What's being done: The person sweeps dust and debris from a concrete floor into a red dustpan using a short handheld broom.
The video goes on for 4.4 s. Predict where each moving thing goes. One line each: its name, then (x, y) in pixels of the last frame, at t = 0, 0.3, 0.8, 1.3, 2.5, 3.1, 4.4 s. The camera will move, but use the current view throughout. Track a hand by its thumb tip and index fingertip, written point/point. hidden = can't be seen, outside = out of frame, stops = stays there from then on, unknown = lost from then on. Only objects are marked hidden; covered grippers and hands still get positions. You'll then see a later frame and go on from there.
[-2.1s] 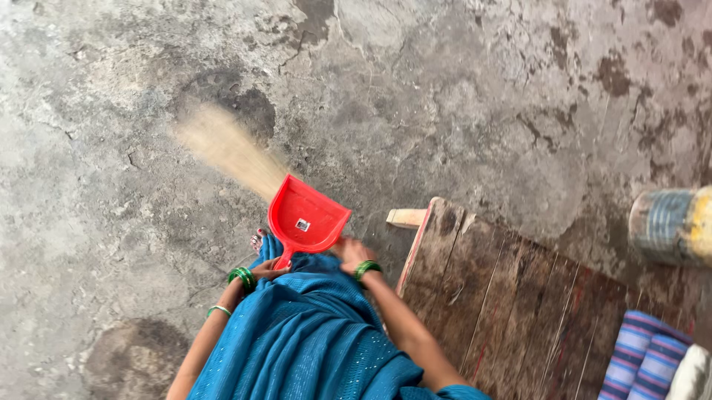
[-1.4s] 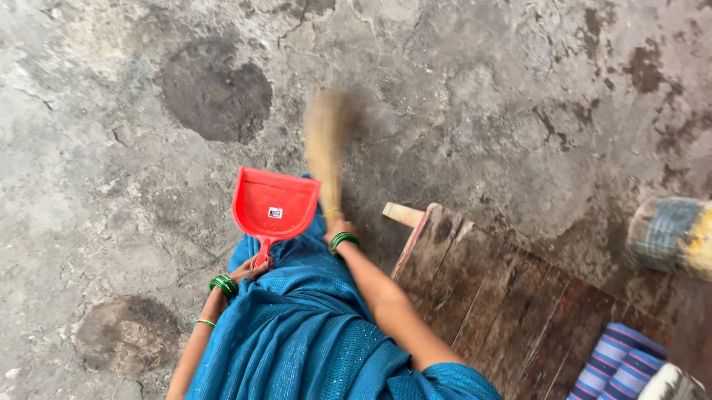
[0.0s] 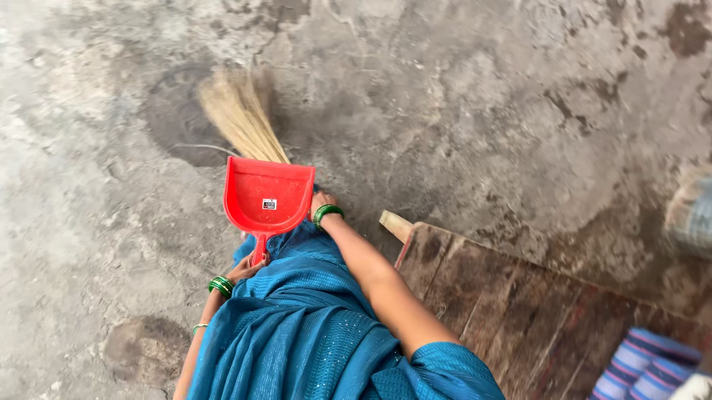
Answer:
red plastic dustpan: (268, 199) (269, 194) (233, 177) (180, 148) (168, 79) (166, 39) outside
short straw hand broom: (258, 138) (280, 107) (337, 104) (118, 139) (106, 42) outside outside
left hand: (272, 259)/(276, 248) (273, 253)/(276, 245) (236, 234)/(240, 229) (188, 212)/(195, 208) (182, 144)/(189, 143) (195, 96)/(203, 96) outside
right hand: (310, 208)/(312, 199) (334, 207)/(344, 175) (327, 169)/(345, 153) (245, 183)/(240, 165) (241, 96)/(237, 80) (250, 51)/(266, 40) outside

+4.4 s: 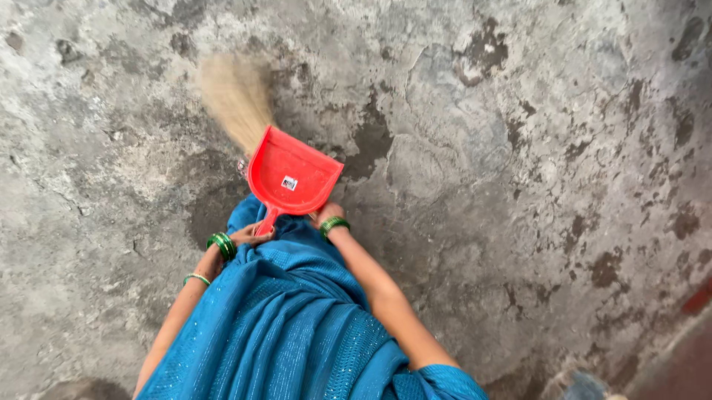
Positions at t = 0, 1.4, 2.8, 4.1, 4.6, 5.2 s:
red plastic dustpan: (291, 177) (310, 87) outside outside outside outside
short straw hand broom: (251, 126) (239, 58) outside outside outside outside
left hand: (277, 235)/(282, 229) (315, 158)/(317, 155) (212, 48)/(218, 50) outside/(209, 1) outside outside
right hand: (310, 222)/(317, 209) (355, 135)/(352, 109) (318, 30)/(331, 7) outside outside outside

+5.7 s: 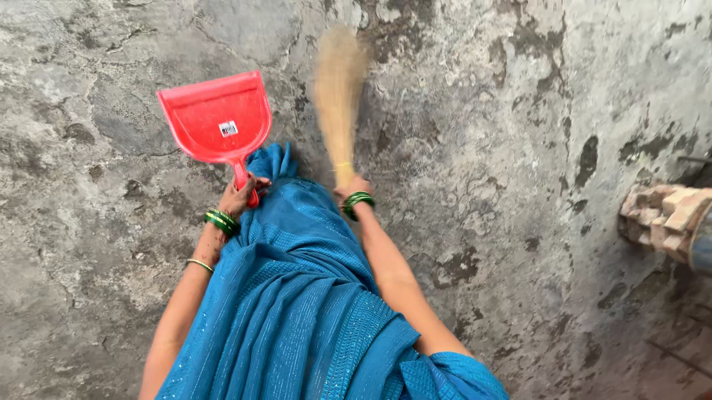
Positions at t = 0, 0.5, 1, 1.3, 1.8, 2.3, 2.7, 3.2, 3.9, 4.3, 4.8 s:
red plastic dustpan: (220, 122) (237, 43) (237, 54) (253, 56) (265, 33) outside outside outside outside outside outside
short straw hand broom: (339, 114) (251, 31) (343, 63) (190, 38) outside outside outside outside outside outside outside
left hand: (253, 172)/(261, 176) (264, 106)/(264, 109) (257, 128)/(262, 133) (258, 138)/(262, 143) (274, 105)/(276, 111) (288, 38)/(289, 47) (302, 6)/(302, 19) outside outside outside outside
right hand: (334, 190)/(352, 182) (329, 161)/(342, 130) (314, 124)/(326, 128) (266, 135)/(275, 123) (346, 78)/(365, 76) (315, 38)/(324, 30) (337, 6)/outside outside outside outside outside

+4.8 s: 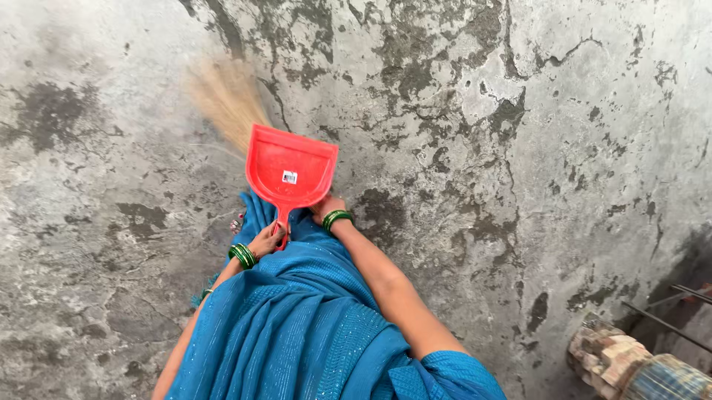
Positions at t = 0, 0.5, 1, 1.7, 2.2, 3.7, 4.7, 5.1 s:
red plastic dustpan: (290, 171) (303, 141) (300, 138) (342, 113) (349, 54) outside outside outside
short straw hand broom: (246, 126) (406, 109) (311, 91) (456, 98) (299, 3) outside outside outside
left hand: (288, 222)/(292, 230) (298, 191)/(304, 202) (298, 189)/(304, 198) (326, 158)/(326, 170) (331, 99)/(329, 112) outside outside/(355, 20) (338, 38)/(348, 58)
right hand: (313, 216)/(318, 197) (383, 197)/(404, 186) (345, 184)/(353, 172) (411, 156)/(425, 158) (345, 99)/(349, 91) outside outside outside/(420, 2)

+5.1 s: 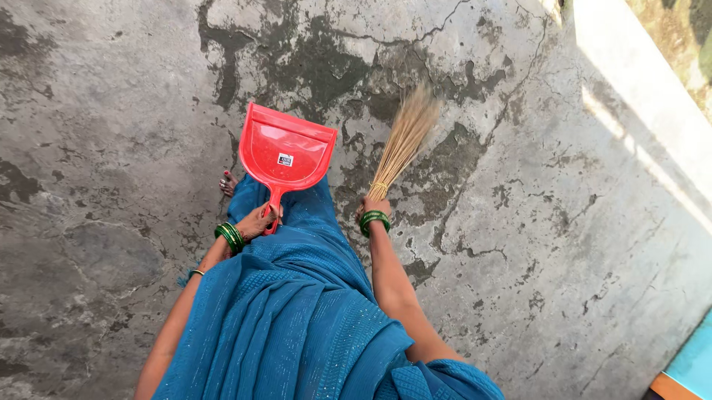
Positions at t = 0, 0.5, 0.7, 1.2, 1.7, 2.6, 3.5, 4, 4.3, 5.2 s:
red plastic dustpan: (286, 153) (244, 172) (239, 172) (211, 178) (215, 161) (226, 71) outside outside outside outside
short straw hand broom: (399, 149) (249, 115) (219, 109) (282, 132) (176, 93) (189, 6) outside outside outside outside
left hand: (275, 207)/(280, 216) (241, 238)/(248, 239) (236, 237)/(245, 238) (216, 238)/(233, 239) (218, 225)/(231, 225) (250, 140)/(257, 147) (281, 23)/(281, 46) outside outside outside
right hand: (362, 196)/(369, 199) (267, 205)/(275, 196) (290, 211)/(297, 185) (285, 200)/(304, 190) (270, 195)/(277, 168) (288, 100)/(285, 69) (335, 30)/(349, 24) outside outside outside

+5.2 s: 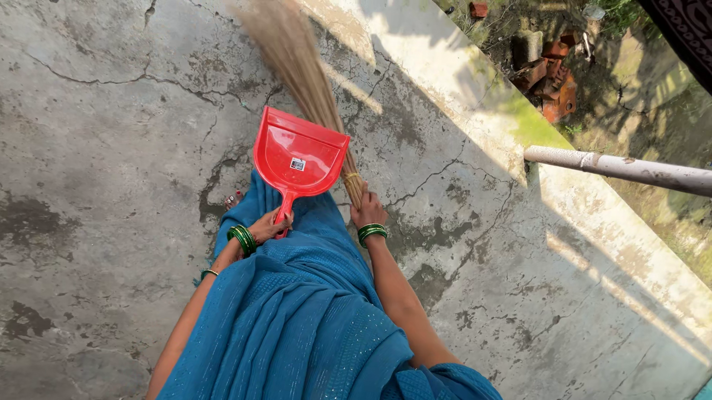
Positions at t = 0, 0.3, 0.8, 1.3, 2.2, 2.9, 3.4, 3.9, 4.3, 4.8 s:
red plastic dustpan: (298, 158) (284, 156) (259, 157) (241, 115) (102, 58) (15, 2) outside (57, 83) (103, 94) (136, 100)
short straw hand broom: (316, 100) (433, 123) (255, 80) (265, 35) (34, 46) outside outside (143, 137) (13, 61) (146, 165)
left hand: (293, 218)/(293, 219) (288, 214)/(289, 218) (275, 217)/(279, 221) (255, 181)/(261, 187) (145, 129)/(168, 134) (73, 51)/(113, 66) (69, 37)/(99, 44) (122, 50)/(130, 51) (156, 62)/(172, 60) (190, 84)/(209, 73)
right hand: (353, 206)/(367, 181) (406, 154)/(417, 153) (303, 167)/(311, 149) (312, 140)/(328, 115) (200, 90)/(190, 66) outside outside (109, 73)/(110, 81) outside (158, 14)/(151, 48)

